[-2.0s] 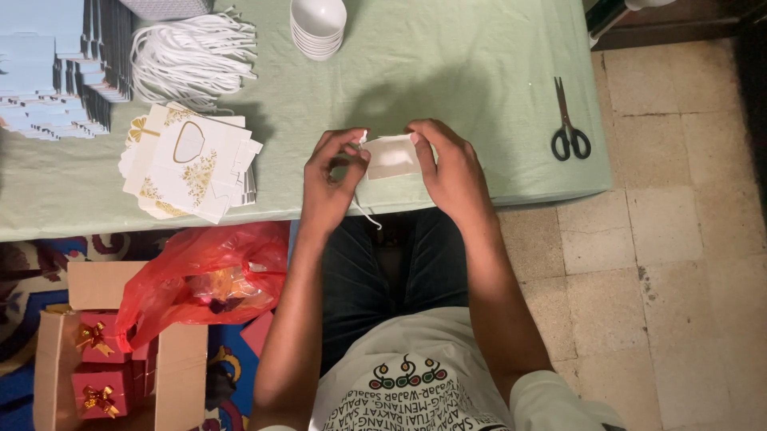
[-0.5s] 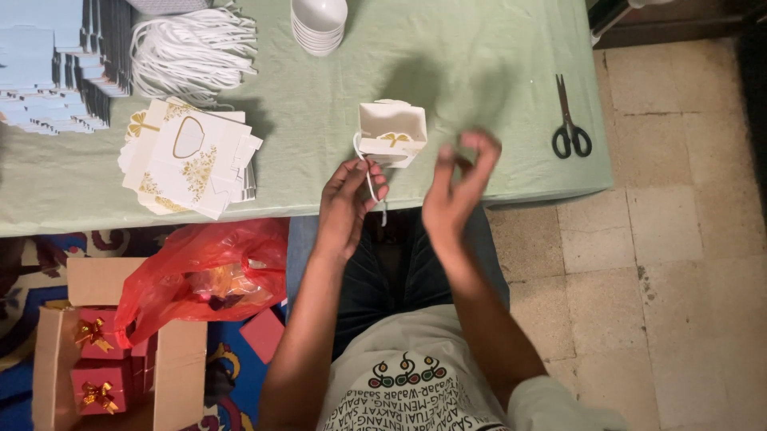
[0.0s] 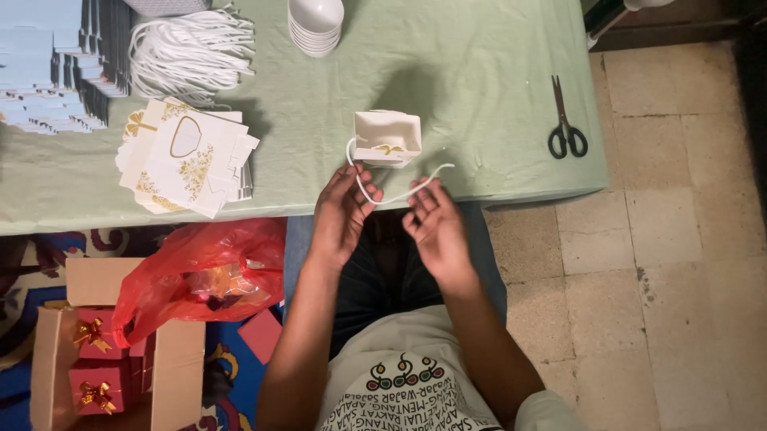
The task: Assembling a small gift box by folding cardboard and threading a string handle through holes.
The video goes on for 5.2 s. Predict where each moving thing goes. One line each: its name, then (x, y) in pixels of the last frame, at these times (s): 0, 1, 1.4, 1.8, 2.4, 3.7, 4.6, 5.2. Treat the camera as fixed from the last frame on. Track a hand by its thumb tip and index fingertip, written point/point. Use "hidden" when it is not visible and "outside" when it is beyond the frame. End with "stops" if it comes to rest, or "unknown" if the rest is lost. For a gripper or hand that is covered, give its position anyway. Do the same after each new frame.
white and gold cardboard gift box: (386, 138) (398, 147) (374, 154) (364, 168) (358, 170) (363, 171) (370, 150) (372, 137)
white string handle: (376, 202) (418, 207) (420, 196) (386, 171) (368, 195) (377, 194) (384, 168) (388, 152)
left hand: (353, 169)/(361, 168) (418, 164)/(398, 165) (394, 174)/(392, 167) (353, 195)/(372, 179) (351, 181)/(358, 179) (348, 182)/(363, 174) (359, 158)/(370, 145) (366, 145)/(375, 137)
right hand: (433, 181)/(420, 179) (437, 168)/(429, 167) (429, 165)/(422, 157) (399, 170)/(394, 165) (381, 173)/(378, 168) (364, 181)/(366, 176) (371, 157)/(375, 155) (376, 143)/(377, 139)

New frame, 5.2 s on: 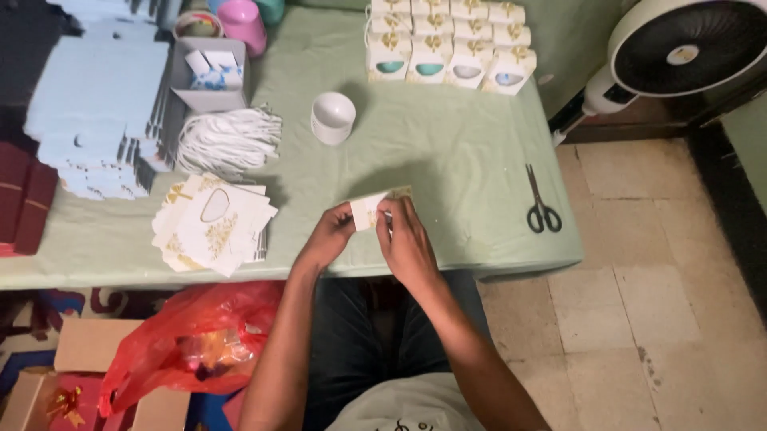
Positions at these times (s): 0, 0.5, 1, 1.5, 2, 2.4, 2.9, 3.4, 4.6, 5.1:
white and gold cardboard gift box: (376, 208) (380, 200) (384, 201) (383, 204) (383, 205) (382, 207) (389, 206) (397, 204) (405, 205) (410, 209)
white string handle: (389, 220) (392, 210) (390, 209) (398, 216) (396, 203) (394, 217) (405, 218) (397, 234) (407, 237) (399, 231)
left hand: (371, 215)/(379, 209) (375, 208)/(381, 198) (380, 208)/(387, 199) (379, 210)/(385, 207) (382, 213)/(385, 209) (379, 212)/(383, 208) (383, 208)/(387, 205) (385, 204)/(396, 205) (404, 209)/(407, 200) (403, 205)/(408, 193)
right hand: (380, 213)/(381, 210) (382, 208)/(382, 202) (384, 208)/(384, 205) (382, 211)/(385, 209) (385, 218)/(383, 212) (386, 214)/(384, 210) (389, 213)/(392, 206) (401, 208)/(404, 203) (429, 207)/(426, 212) (429, 210)/(431, 210)

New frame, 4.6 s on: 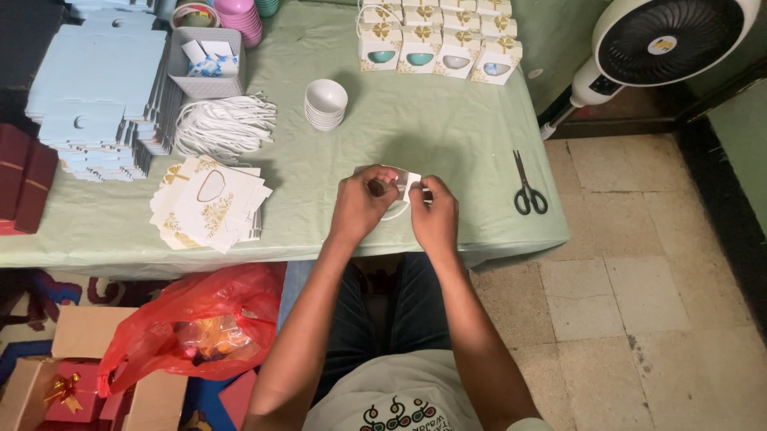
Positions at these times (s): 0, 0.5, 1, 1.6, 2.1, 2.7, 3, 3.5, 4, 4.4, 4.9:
white and gold cardboard gift box: (393, 184) (398, 189) (394, 182) (388, 173) stops
white string handle: (395, 215) (388, 210) (389, 198) (390, 194) (390, 193) (387, 194) (386, 193) (389, 191) (390, 191) (391, 189) (399, 183)
left hand: (392, 188)/(394, 179) (391, 183)/(396, 171) (392, 173)/(400, 166) (393, 172)/(401, 170) (389, 178)/(397, 170) (391, 173)/(392, 164) (392, 175)/(396, 167) (394, 176)/(396, 165) (393, 176)/(392, 163) (398, 176)/(396, 160) (396, 178)/(399, 172)
right hand: (416, 185)/(414, 191) (417, 189)/(419, 190) (402, 186)/(401, 177) (400, 180)/(402, 176) (398, 177)/(396, 172) (401, 181)/(400, 179) (398, 185)/(396, 181) (395, 184)/(399, 178) (398, 182)/(400, 158) (400, 177)/(399, 165) (402, 173)/(407, 166)

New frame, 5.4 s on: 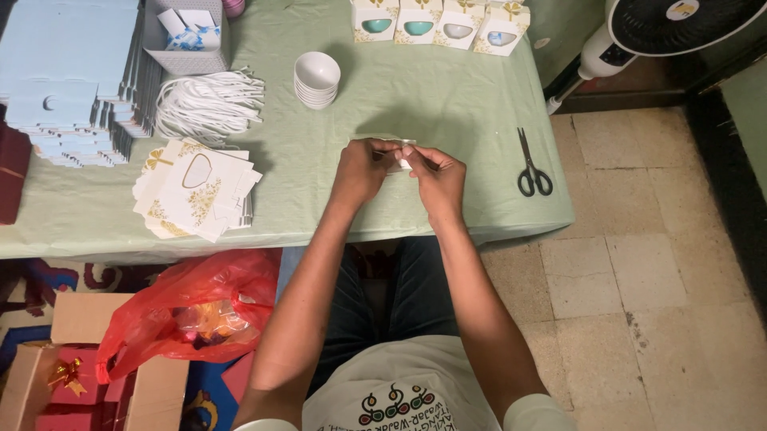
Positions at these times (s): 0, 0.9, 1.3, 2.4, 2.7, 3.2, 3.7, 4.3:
white and gold cardboard gift box: (388, 152) (377, 140) (376, 137) (371, 141) (373, 138) (369, 136) stops
left hand: (398, 157)/(403, 148) (396, 152)/(395, 152) (399, 154)/(400, 152) (397, 164)/(391, 163) (394, 160)/(393, 162) (395, 155)/(396, 161) (391, 153)/(390, 160) (386, 154)/(386, 165)
right hand: (404, 150)/(405, 146) (407, 161)/(404, 156) (407, 158)/(403, 152) (402, 161)/(415, 151) (404, 160)/(406, 155) (396, 159)/(393, 154) (394, 164)/(392, 158) (392, 162)/(385, 157)

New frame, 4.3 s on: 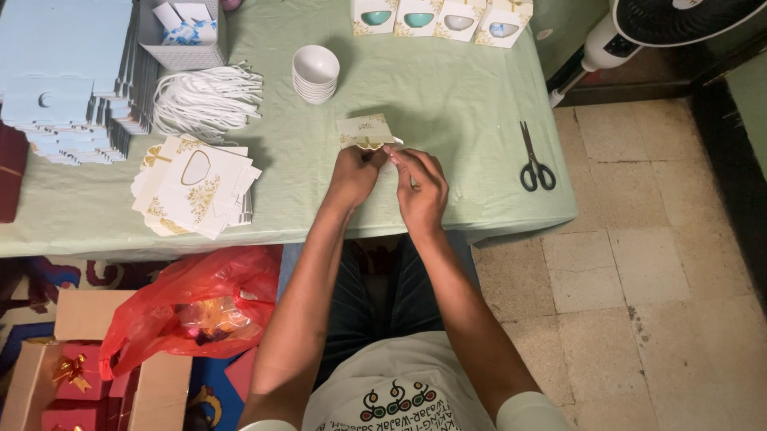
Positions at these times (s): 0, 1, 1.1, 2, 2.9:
right hand: (392, 156)/(385, 151) (392, 154)/(392, 155) (391, 156)/(395, 157) (396, 154)/(394, 151) (397, 152)/(400, 146)

